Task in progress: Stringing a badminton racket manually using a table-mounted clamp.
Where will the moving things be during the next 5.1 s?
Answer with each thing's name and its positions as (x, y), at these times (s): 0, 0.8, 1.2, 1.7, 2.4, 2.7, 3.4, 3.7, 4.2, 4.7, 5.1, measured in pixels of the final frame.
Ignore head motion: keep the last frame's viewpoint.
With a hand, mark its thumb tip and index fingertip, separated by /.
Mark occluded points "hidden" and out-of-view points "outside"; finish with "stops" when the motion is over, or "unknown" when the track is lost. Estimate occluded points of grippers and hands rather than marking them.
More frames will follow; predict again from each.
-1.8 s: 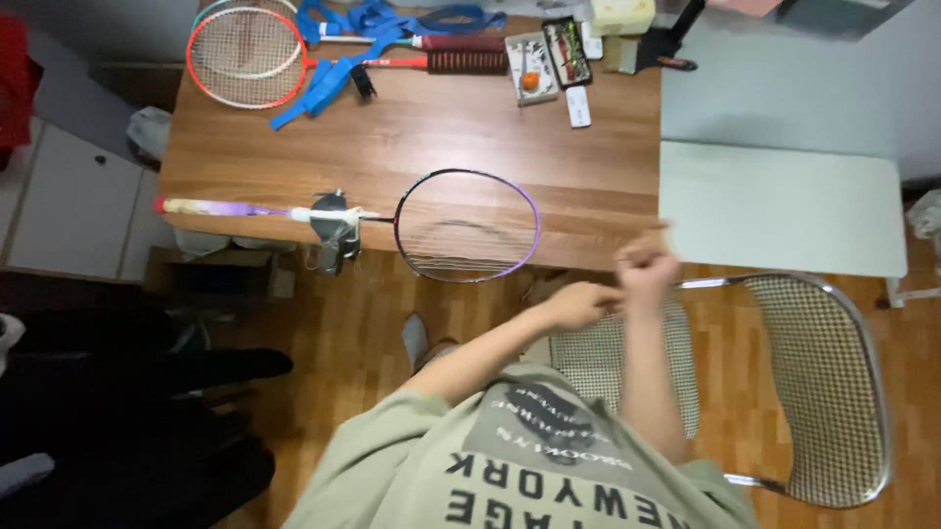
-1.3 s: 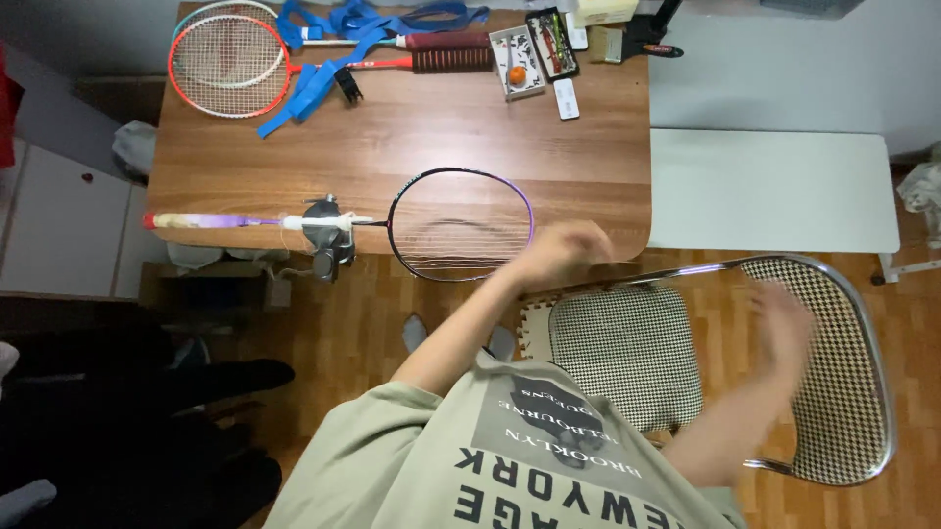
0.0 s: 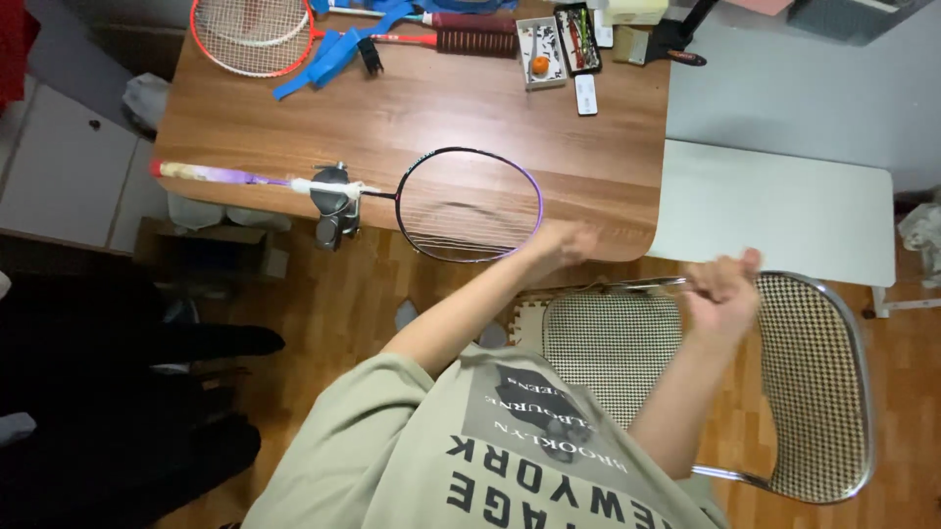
thin pale racket string: (640, 262) (578, 265) (610, 250) (574, 220) (567, 212) (570, 209) (477, 192) (465, 190) (387, 168) stops
left hand: (589, 238)/(596, 235) (569, 325)/(592, 336) (567, 207)/(572, 204) (575, 222)/(581, 223) (574, 215)/(575, 213) (575, 210)/(575, 206) (385, 176)/(382, 173) (379, 174)/(377, 171) (382, 174)/(381, 172) (382, 174)/(382, 170) (375, 165)/(376, 168)
right hand: (746, 259)/(755, 259) (610, 239)/(622, 246) (682, 243)/(668, 251) (577, 200)/(558, 212) (578, 207)/(558, 206) (580, 199)/(560, 197) (544, 166)/(543, 180) (390, 163)/(402, 156) (381, 151)/(388, 171) (384, 136)/(393, 155) (409, 138)/(408, 153)

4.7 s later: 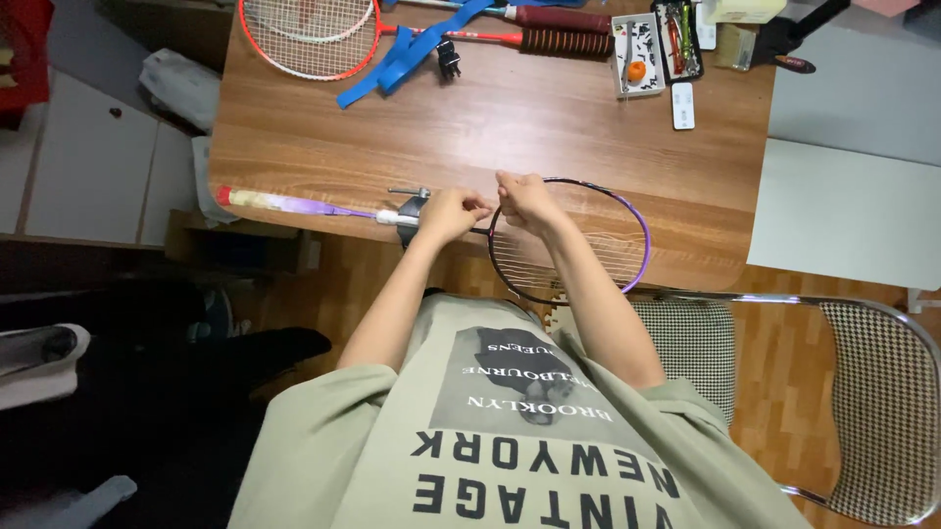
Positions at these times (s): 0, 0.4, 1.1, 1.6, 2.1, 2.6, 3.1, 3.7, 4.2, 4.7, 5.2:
thin pale racket string: (496, 206) (499, 205) (507, 210) (526, 219) (621, 241) (712, 277) (712, 318) (659, 275) (663, 264) (684, 274) (670, 278)
left hand: (488, 213)/(485, 207) (488, 209)/(484, 208) (501, 215)/(494, 215) (495, 218)/(499, 212) (492, 217)/(492, 216) (563, 225)/(563, 217) (684, 279)/(671, 285) (661, 306)/(661, 301) (656, 306)/(651, 295) (662, 303)/(658, 297) (707, 325)/(710, 320)
right hand: (495, 174)/(505, 196) (523, 177)/(519, 192) (530, 176)/(527, 195) (554, 197)/(556, 210) (667, 243)/(666, 244) (815, 308)/(821, 302) (776, 330)/(764, 324) (653, 259)/(647, 269) (699, 208)/(685, 217) (707, 260)/(725, 269) (633, 348)/(648, 360)

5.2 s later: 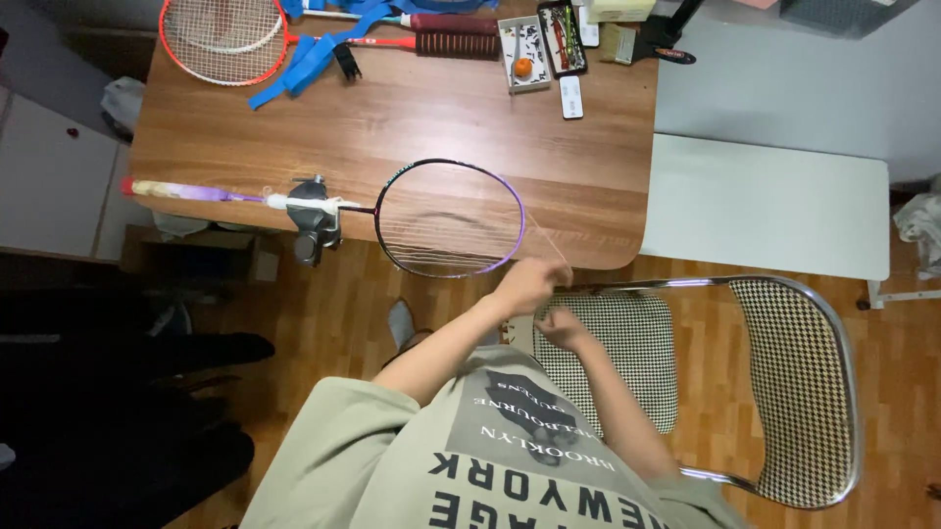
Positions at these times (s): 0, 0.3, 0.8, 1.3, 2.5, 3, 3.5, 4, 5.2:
thin pale racket string: (550, 247) (528, 279) (636, 272) (487, 210) (374, 208) (373, 205) (367, 202) (329, 212) (244, 256)
left hand: (562, 281)/(568, 278) (534, 363)/(536, 365) (524, 287)/(526, 279) (374, 185)/(371, 180) (362, 199)/(364, 208) (369, 204)/(375, 201) (359, 202)/(367, 208) (331, 208)/(350, 211) (201, 266)/(226, 265)
right hand: (535, 325)/(554, 338) (550, 228)/(526, 265) (884, 256)/(837, 268) (608, 246)/(600, 250) (381, 202)/(388, 202) (374, 202)/(379, 198) (364, 193)/(371, 189) (320, 193)/(320, 187) (277, 244)/(263, 243)

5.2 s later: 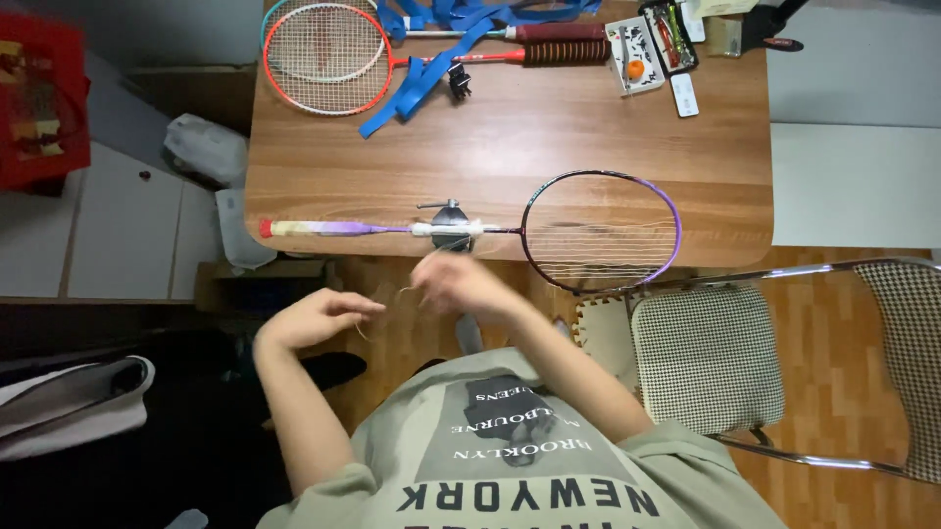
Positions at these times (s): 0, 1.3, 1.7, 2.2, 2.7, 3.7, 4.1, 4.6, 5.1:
thin pale racket string: (397, 294) (399, 282) (419, 270) (368, 276) (459, 291) (438, 302) (394, 280) (463, 271) (370, 258)
left hand: (357, 309)/(376, 304) (388, 272)/(395, 260) (255, 274)/(245, 265) (297, 241)/(299, 252) (440, 284)/(452, 284) (422, 283)/(428, 288) (326, 259)/(328, 273) (441, 279)/(452, 276) (248, 273)/(232, 250)
right hand: (430, 278)/(418, 279) (411, 316)/(398, 296) (452, 269)/(446, 263) (447, 246)/(444, 229) (405, 384)/(389, 389) (416, 376)/(406, 373) (435, 292)/(426, 268) (404, 380)/(399, 381) (487, 238)/(475, 235)

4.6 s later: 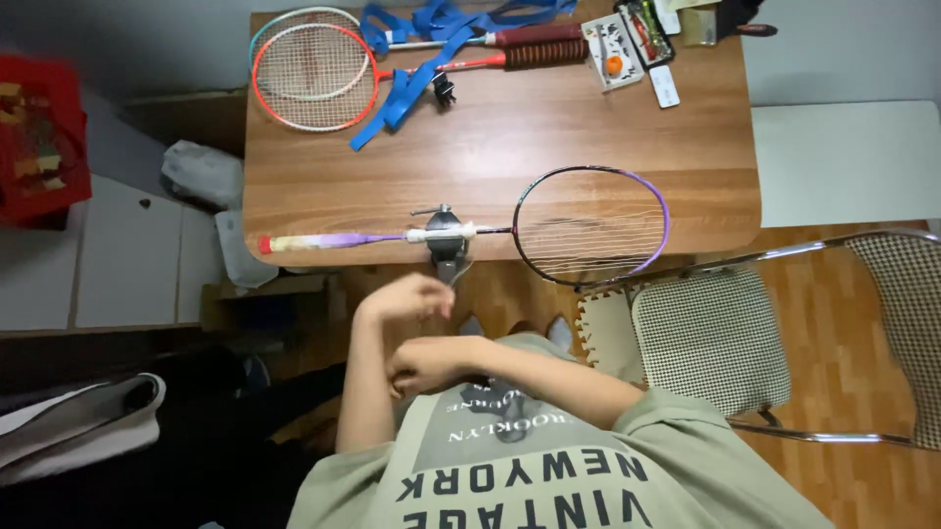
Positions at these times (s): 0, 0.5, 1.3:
thin pale racket string: (453, 279) (360, 273) (403, 270)
left hand: (432, 289)/(444, 285) (241, 297)/(223, 276) (315, 258)/(333, 269)
right hand: (401, 391)/(397, 393) (474, 245)/(462, 243) (477, 254)/(478, 253)

